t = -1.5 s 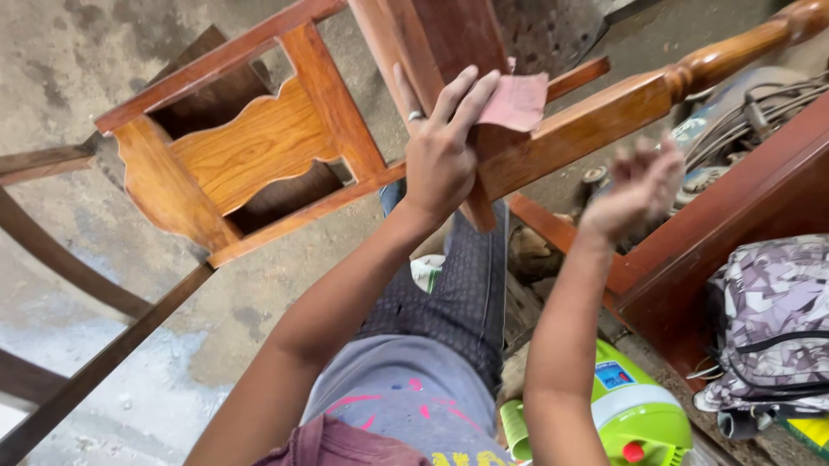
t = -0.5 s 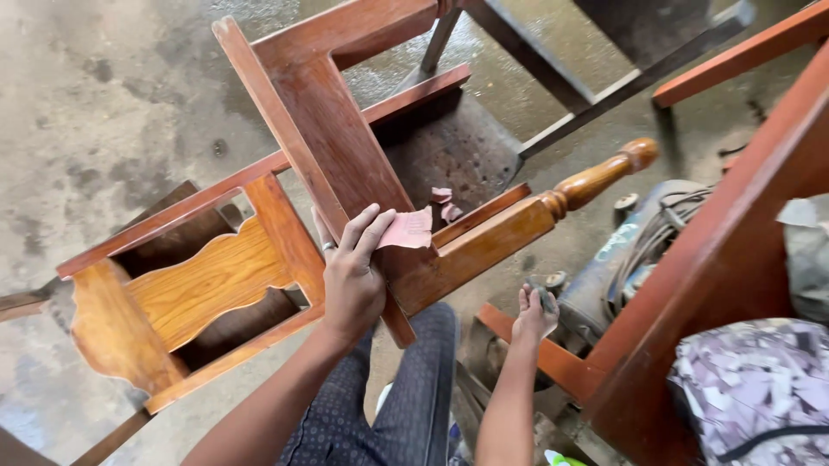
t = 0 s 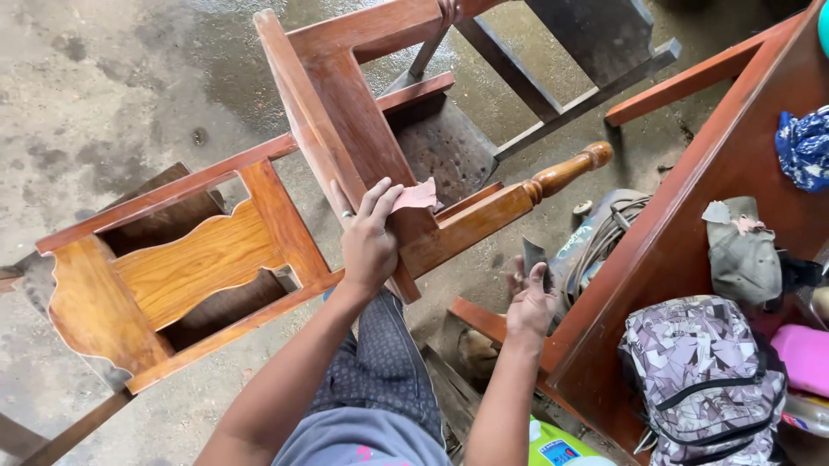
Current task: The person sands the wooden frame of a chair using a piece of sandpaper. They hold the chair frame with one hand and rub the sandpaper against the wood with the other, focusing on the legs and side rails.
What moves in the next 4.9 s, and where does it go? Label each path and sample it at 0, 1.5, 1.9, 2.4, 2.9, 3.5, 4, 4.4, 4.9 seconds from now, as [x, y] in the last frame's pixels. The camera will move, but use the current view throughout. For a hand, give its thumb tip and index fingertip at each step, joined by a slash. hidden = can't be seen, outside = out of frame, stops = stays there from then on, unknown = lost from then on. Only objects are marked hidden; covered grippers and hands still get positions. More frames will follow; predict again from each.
dark grey sandpaper piece: [535, 260] [498, 193] [502, 199] [498, 205] [497, 208] [497, 217] hidden hidden hidden
left hand: [379, 227]/[402, 190] [497, 199]/[504, 185] [490, 219]/[510, 213] [489, 215]/[503, 207] [493, 216]/[488, 209] [482, 205]/[483, 205] [376, 213]/[353, 216] [374, 200]/[365, 218] [380, 205]/[360, 213]
right hand: [540, 264]/[541, 263] [497, 186]/[494, 122] [498, 194]/[499, 122] [491, 207]/[481, 154] [493, 207]/[490, 192] [500, 195]/[451, 195] [469, 214]/[453, 207] [480, 258]/[449, 254] [461, 269]/[428, 267]

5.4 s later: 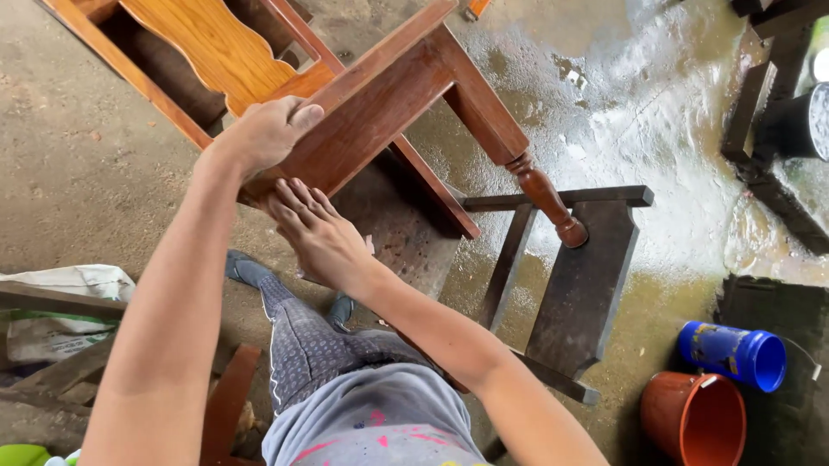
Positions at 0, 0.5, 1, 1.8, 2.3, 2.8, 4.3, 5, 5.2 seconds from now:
left hand: [324, 106]/[314, 106] [316, 92]/[314, 101] [323, 93]/[315, 98] [321, 94]/[301, 124] [327, 99]/[321, 112] [324, 104]/[319, 118] [320, 108]/[316, 113] [328, 93]/[331, 103] [337, 114]/[329, 109]
right hand: [286, 232]/[275, 205] [279, 220]/[262, 203] [289, 242]/[267, 221] [306, 260]/[301, 224] [287, 224]/[271, 189] [271, 236]/[259, 196] [362, 298]/[344, 275] [373, 306]/[365, 280] [312, 251]/[308, 223]

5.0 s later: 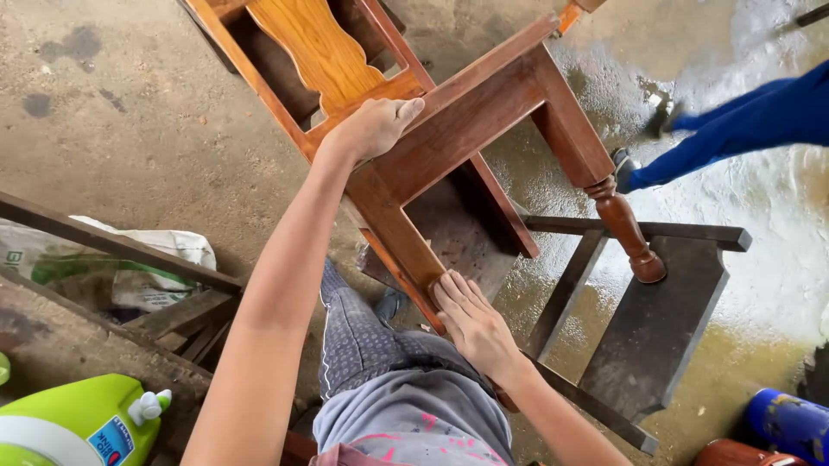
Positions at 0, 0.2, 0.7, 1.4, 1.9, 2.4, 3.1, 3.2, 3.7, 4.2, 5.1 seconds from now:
left hand: [424, 101]/[421, 111] [430, 121]/[420, 117] [429, 121]/[390, 118] stops
right hand: [434, 308]/[430, 282] [387, 247]/[387, 220] [415, 258]/[412, 224] [409, 246]/[403, 212] [413, 247]/[406, 215] [419, 259]/[421, 236] [415, 243]/[397, 207] [418, 250]/[402, 216] [420, 244]/[397, 205] [423, 256]/[409, 219] [452, 303]/[457, 274]

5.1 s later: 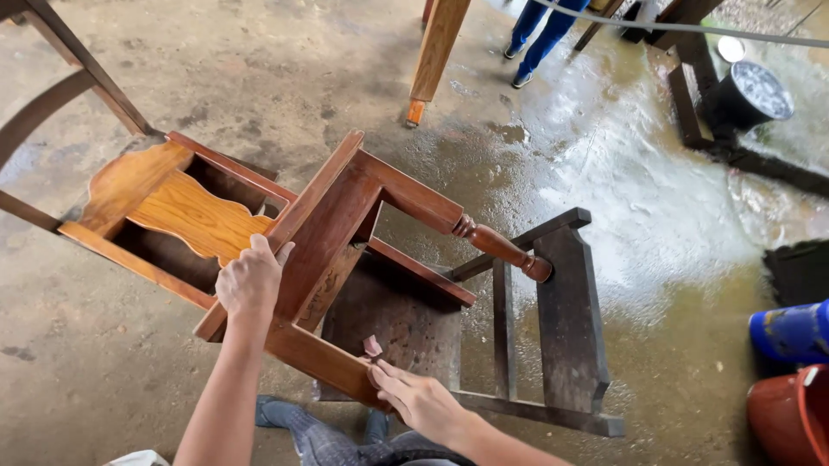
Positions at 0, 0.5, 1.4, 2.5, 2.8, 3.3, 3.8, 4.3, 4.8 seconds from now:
right hand: [375, 391]/[367, 362] [353, 373]/[330, 344] [342, 350]/[352, 357] [378, 361]/[371, 371] [303, 324]/[301, 337] [313, 324]/[322, 349] [339, 353]/[332, 361] [366, 359]/[372, 387] [371, 364]/[370, 369]

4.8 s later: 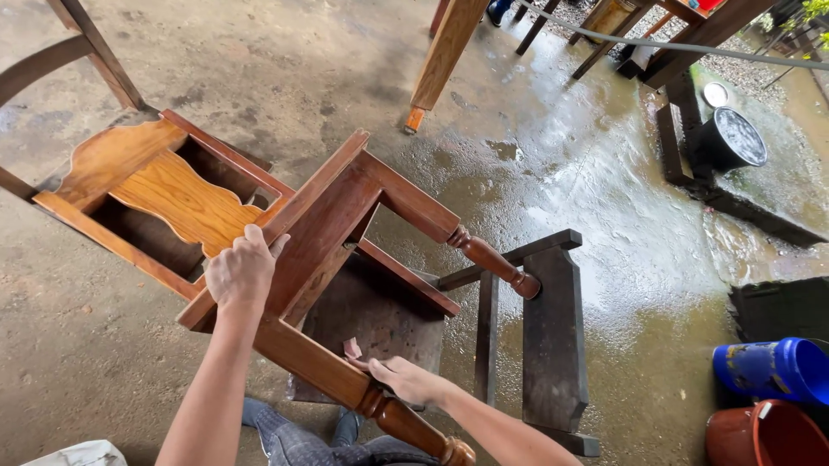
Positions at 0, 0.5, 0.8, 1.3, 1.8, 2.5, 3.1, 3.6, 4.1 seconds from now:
right hand: [364, 356]/[360, 361] [343, 356]/[329, 348] [324, 335]/[309, 327] [367, 360]/[343, 349] [381, 369]/[358, 354] [365, 359]/[349, 342] [371, 379]/[356, 360] [366, 388]/[354, 361] [360, 405]/[350, 375]

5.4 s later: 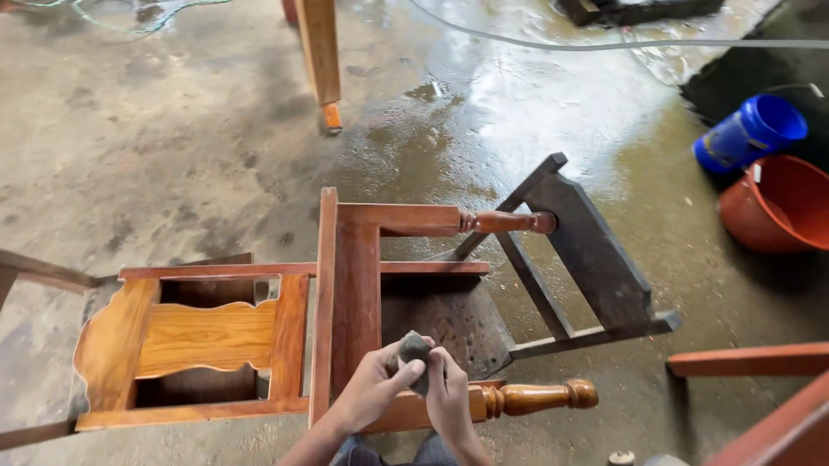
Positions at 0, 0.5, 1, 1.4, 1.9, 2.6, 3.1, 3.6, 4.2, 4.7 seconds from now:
pink sandpaper piece: hidden [403, 284] [395, 266] [394, 391] [386, 389] [390, 387] [393, 385] [392, 391] [392, 399] hidden
left hand: [421, 363]/[431, 353] [395, 283]/[391, 292] [391, 265]/[388, 269] [393, 377]/[395, 382] [389, 378]/[389, 383] [377, 320]/[396, 341] [376, 372]/[392, 392] [392, 373]/[378, 385] [378, 392]/[376, 401] [378, 345]/[383, 360]
right hand: [435, 353]/[416, 350] [431, 380]/[430, 374] [443, 385]/[434, 376] [491, 377]/[473, 366] [488, 372]/[469, 360] stops

